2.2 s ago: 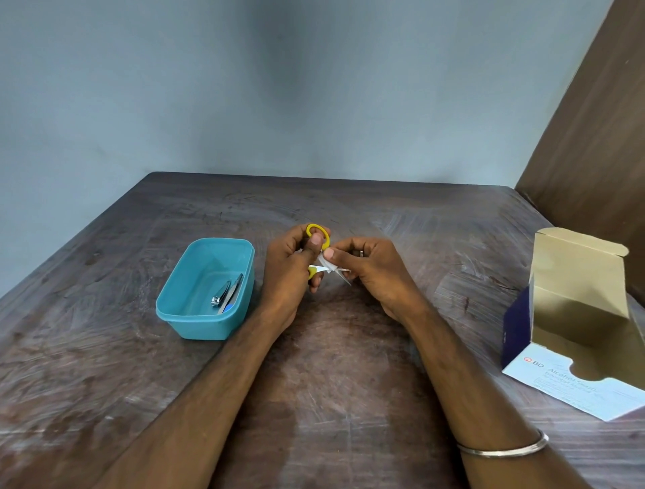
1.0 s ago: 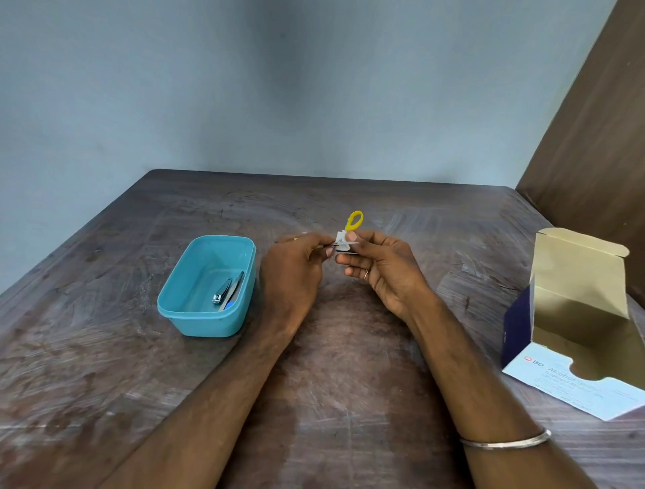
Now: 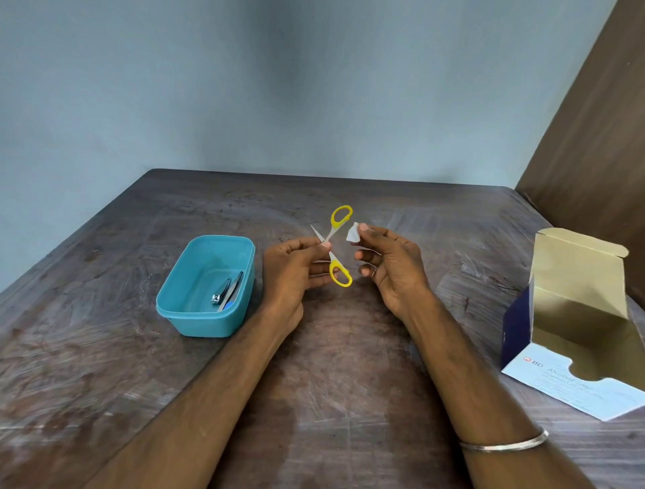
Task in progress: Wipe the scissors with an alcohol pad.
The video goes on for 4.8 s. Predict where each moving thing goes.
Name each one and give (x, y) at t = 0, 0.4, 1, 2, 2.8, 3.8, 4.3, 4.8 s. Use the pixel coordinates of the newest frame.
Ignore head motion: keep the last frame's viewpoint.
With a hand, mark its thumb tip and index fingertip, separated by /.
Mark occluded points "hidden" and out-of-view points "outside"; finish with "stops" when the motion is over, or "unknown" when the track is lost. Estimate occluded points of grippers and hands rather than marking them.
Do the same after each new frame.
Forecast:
yellow-handled scissors: (332, 245) (340, 247) (343, 253) (338, 248) (335, 248) (328, 247) (334, 248) (331, 243)
white alcohol pad: (354, 233) (347, 228) (352, 235) (339, 243) (334, 261) (330, 263) (331, 258) (332, 254)
left hand: (330, 247)/(329, 246) (337, 246)/(336, 245) (338, 255)/(340, 249) (329, 250)/(332, 245) (323, 249)/(330, 247) (315, 251)/(322, 252) (324, 250)/(331, 253) (321, 243)/(325, 244)
right hand: (357, 229)/(356, 232) (354, 230)/(349, 229) (356, 231)/(358, 233) (344, 239)/(344, 249) (338, 252)/(338, 259) (333, 255)/(334, 264) (324, 261)/(327, 270) (332, 254)/(336, 256)

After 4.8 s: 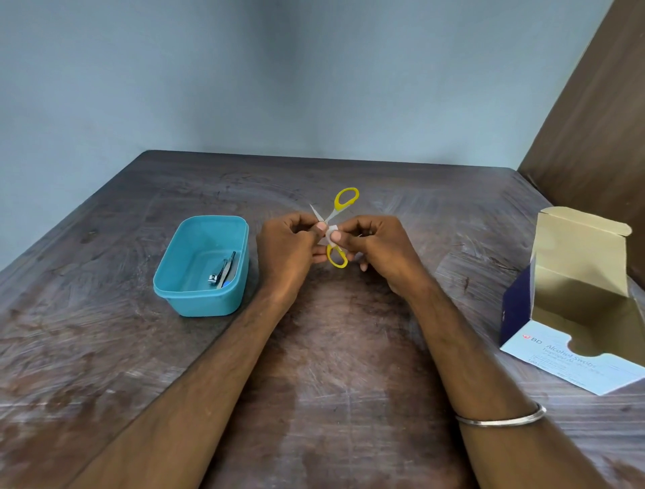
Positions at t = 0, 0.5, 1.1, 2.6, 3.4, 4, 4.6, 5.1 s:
yellow-handled scissors: (331, 223) (328, 223) (318, 217) (313, 218) (356, 220) (337, 216) (332, 215) (334, 210)
white alcohol pad: (332, 234) (350, 220) (336, 231) (328, 243) (369, 187) (354, 199) (343, 243) (350, 243)
left hand: (321, 223)/(325, 224) (318, 220)/(321, 223) (305, 218)/(311, 221) (296, 205)/(301, 212) (346, 215)/(349, 227) (337, 212)/(339, 218) (325, 215)/(328, 219) (328, 213)/(332, 212)
right hand: (332, 234)/(335, 237) (346, 227)/(363, 229) (331, 233)/(338, 231) (324, 230)/(328, 236) (376, 191)/(359, 189) (357, 201)/(354, 207) (344, 231)/(344, 241) (342, 226)/(349, 245)

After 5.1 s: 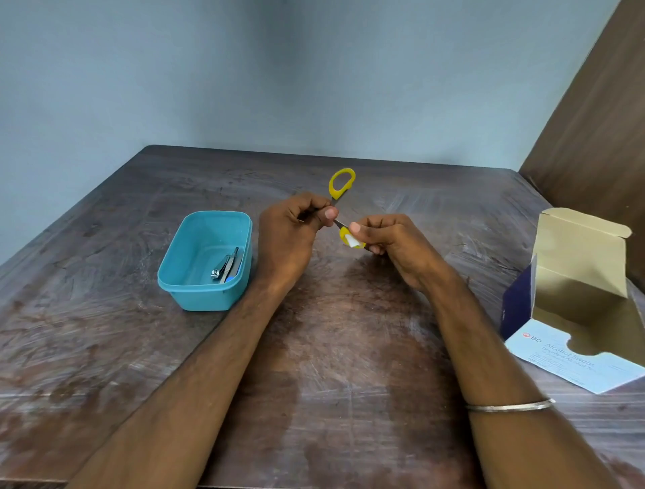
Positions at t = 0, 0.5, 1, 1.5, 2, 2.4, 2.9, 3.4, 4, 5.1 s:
yellow-handled scissors: (338, 207) (333, 206) (345, 218) (344, 217) (325, 202) (314, 199) (316, 198) (314, 209) (311, 207) (311, 204)
white alcohol pad: (353, 240) (379, 214) (368, 199) (352, 199) (353, 205) (337, 218) (338, 218) (351, 209) (333, 231) (355, 222)
left hand: (332, 209)/(336, 209) (335, 212)/(337, 216) (347, 230)/(347, 238) (346, 231)/(351, 235) (331, 212)/(330, 215) (329, 210)/(324, 214) (330, 206)/(325, 212) (321, 200)/(311, 202) (316, 200)/(307, 196) (307, 190)/(302, 190)
right hand: (345, 223)/(352, 242) (381, 184)/(372, 210) (375, 187)/(358, 198) (353, 200)/(349, 203) (361, 203)/(357, 206) (328, 228)/(330, 216) (335, 225)/(333, 227) (355, 212)/(350, 212) (337, 227)/(336, 224) (356, 214)/(356, 222)

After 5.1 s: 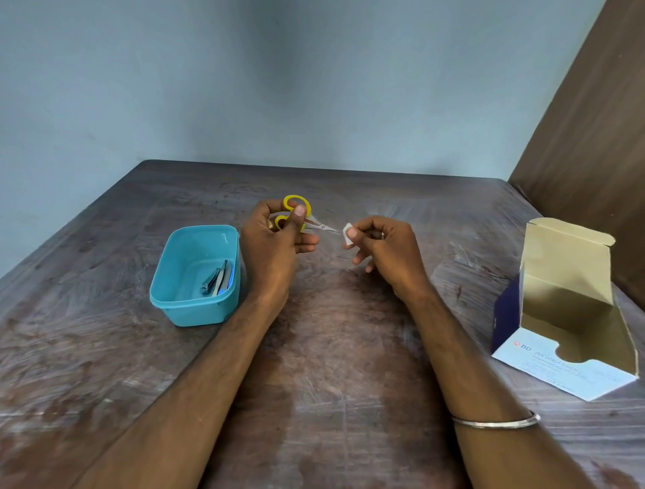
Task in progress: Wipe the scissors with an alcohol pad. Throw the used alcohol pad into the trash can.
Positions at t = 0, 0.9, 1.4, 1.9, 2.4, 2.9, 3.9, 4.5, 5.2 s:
yellow-handled scissors: (304, 218) (315, 222) (235, 228) (195, 261) (226, 277) hidden hidden hidden hidden
white alcohol pad: (348, 234) (364, 213) (350, 223) (359, 249) (559, 378) outside outside hidden hidden
left hand: (300, 205)/(295, 205) (303, 207)/(299, 209) (244, 221)/(224, 235) (193, 256)/(184, 261) (233, 283)/(227, 283) (233, 282)/(227, 285) outside outside outside
right hand: (348, 227)/(349, 235) (363, 219)/(365, 212) (345, 228)/(345, 209) (358, 254)/(355, 229) (564, 381)/(571, 333) outside outside outside outside

